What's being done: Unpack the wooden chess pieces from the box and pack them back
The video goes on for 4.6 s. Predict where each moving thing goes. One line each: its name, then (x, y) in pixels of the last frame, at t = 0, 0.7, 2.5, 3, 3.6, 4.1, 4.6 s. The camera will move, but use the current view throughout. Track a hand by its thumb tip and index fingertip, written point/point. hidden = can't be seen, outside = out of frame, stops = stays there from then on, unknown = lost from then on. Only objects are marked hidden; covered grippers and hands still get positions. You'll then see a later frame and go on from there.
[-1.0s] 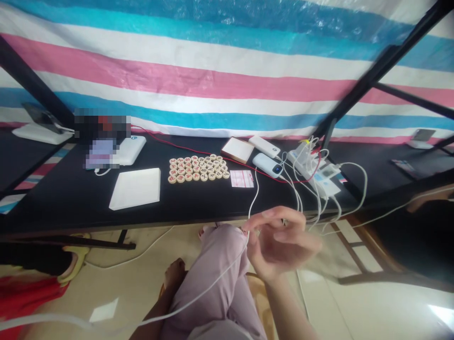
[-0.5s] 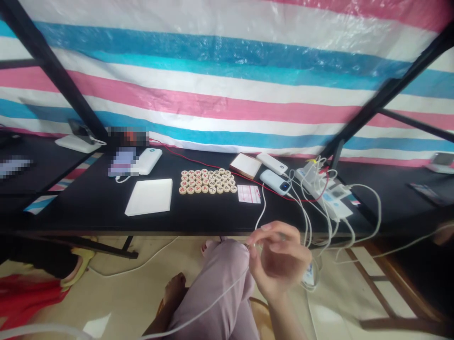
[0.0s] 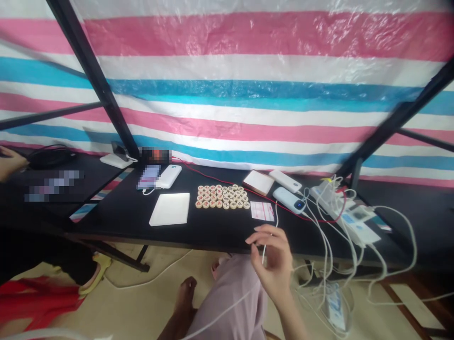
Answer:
folded paper chessboard with red grid: (262, 211) (262, 211) (262, 211) (262, 211) (262, 211) (262, 211) (253, 218)
left hand: (194, 288)/(198, 289) (147, 195)/(152, 193) (157, 196)/(161, 196) stops
right hand: (254, 246)/(259, 244) (227, 214)/(226, 212) (293, 280)/(279, 300) unknown

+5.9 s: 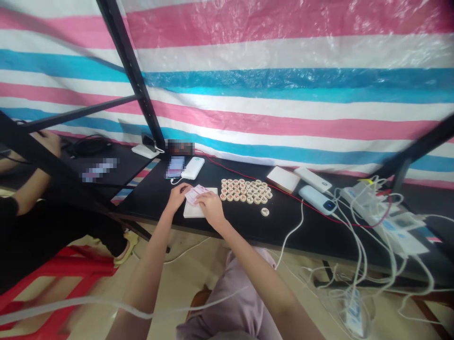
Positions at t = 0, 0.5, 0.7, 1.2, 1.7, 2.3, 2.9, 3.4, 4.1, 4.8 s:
folded paper chessboard with red grid: (196, 195) (200, 208) (200, 206) (200, 213) stops
round wooden chess piece: (265, 212) (265, 212) (265, 212) (264, 211) (199, 197) (197, 198) stops
right hand: (200, 201)/(193, 204) (211, 208)/(204, 216) (213, 210)/(204, 215) (267, 216)/(261, 212) (201, 200)/(199, 198) (201, 204)/(196, 200) (195, 200)/(199, 193) (194, 198)/(195, 194) (195, 193)/(199, 195) (216, 195)/(213, 193)

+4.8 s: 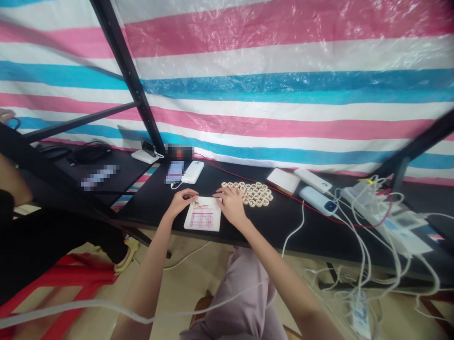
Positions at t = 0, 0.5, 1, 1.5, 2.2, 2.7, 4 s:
round wooden chess piece: (253, 203) (249, 208) (226, 206) (205, 201) stops
round wooden chess piece: hidden hidden (259, 202) (259, 202) (258, 205) (236, 209) (211, 202)
right hand: (217, 199)/(214, 197) (252, 212)/(251, 210) (222, 207)/(224, 208) (206, 207)/(205, 206) (264, 211)/(259, 203) (237, 209)/(237, 208) (215, 201)/(217, 205)

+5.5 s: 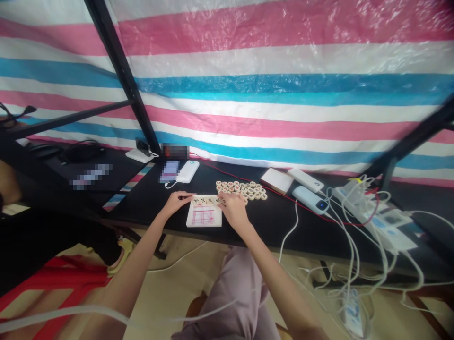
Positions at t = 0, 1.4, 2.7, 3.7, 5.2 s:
round wooden chess piece: (263, 196) (230, 207) (195, 207) stops
round wooden chess piece: hidden (258, 197) (259, 196) (204, 208) (201, 208)
right hand: (221, 203)/(220, 199) (231, 210)/(229, 206) (258, 199)/(254, 193) (204, 210)/(203, 213) (213, 209)/(212, 207)

